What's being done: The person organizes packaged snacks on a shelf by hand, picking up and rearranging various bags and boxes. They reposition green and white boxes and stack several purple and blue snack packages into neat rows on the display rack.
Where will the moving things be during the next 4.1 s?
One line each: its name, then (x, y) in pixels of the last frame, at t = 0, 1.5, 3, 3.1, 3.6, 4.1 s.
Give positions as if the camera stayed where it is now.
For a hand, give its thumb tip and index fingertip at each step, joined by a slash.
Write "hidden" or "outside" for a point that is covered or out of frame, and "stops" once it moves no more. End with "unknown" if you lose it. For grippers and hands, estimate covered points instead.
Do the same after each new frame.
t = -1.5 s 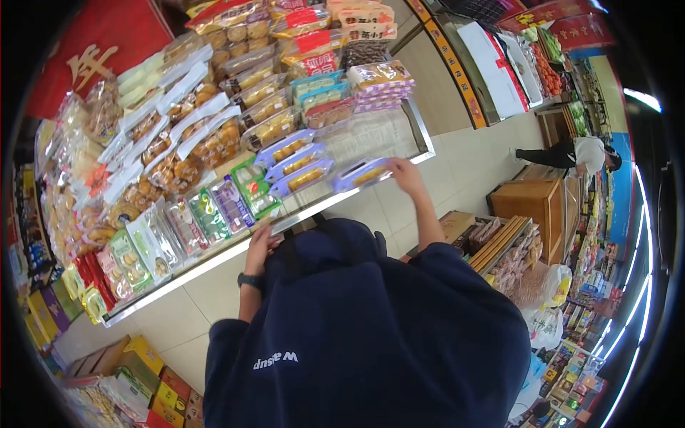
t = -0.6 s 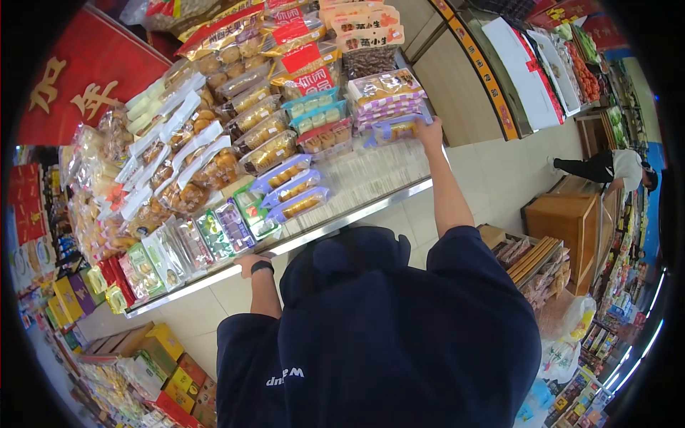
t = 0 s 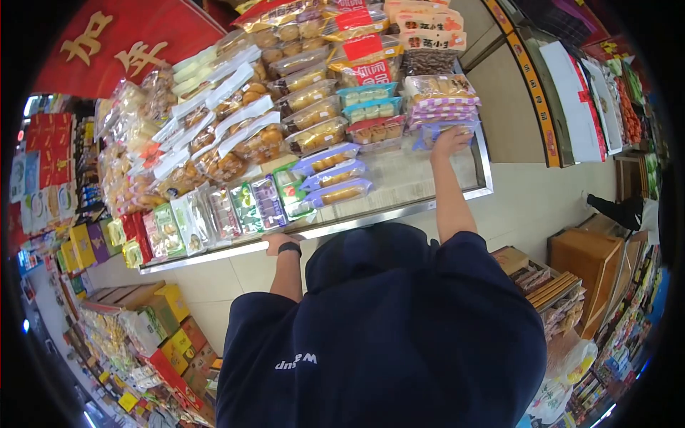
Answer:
purple-wrapped pastry pack: (340, 193) (458, 154) stops
purple-wrapped pastry pack: (333, 175) (333, 175) (335, 176) (336, 177) (441, 181) (459, 174)
right hand: (458, 125)/(471, 137) (476, 152)/(477, 148) (348, 182)/(355, 158) (351, 183)/(358, 161) (456, 188)/(461, 174) (460, 177)/(470, 183)

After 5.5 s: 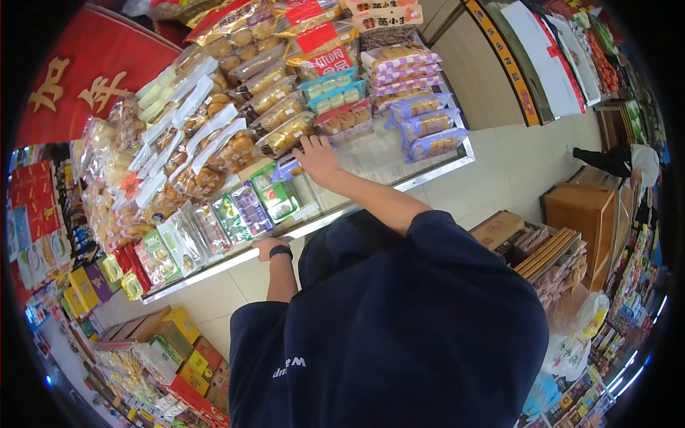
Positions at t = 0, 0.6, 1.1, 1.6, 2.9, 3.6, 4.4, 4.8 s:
purple-wrapped pastry pack: (293, 168) (373, 184) (396, 172) (442, 158) (436, 159) (444, 156) stops
right hand: (305, 159)/(300, 151) (389, 182)/(379, 175) (419, 175)/(407, 160) (457, 162)/(446, 147) (437, 168)/(440, 148) (422, 167)/(457, 149) (335, 150)/(375, 120) (331, 143)/(375, 116)

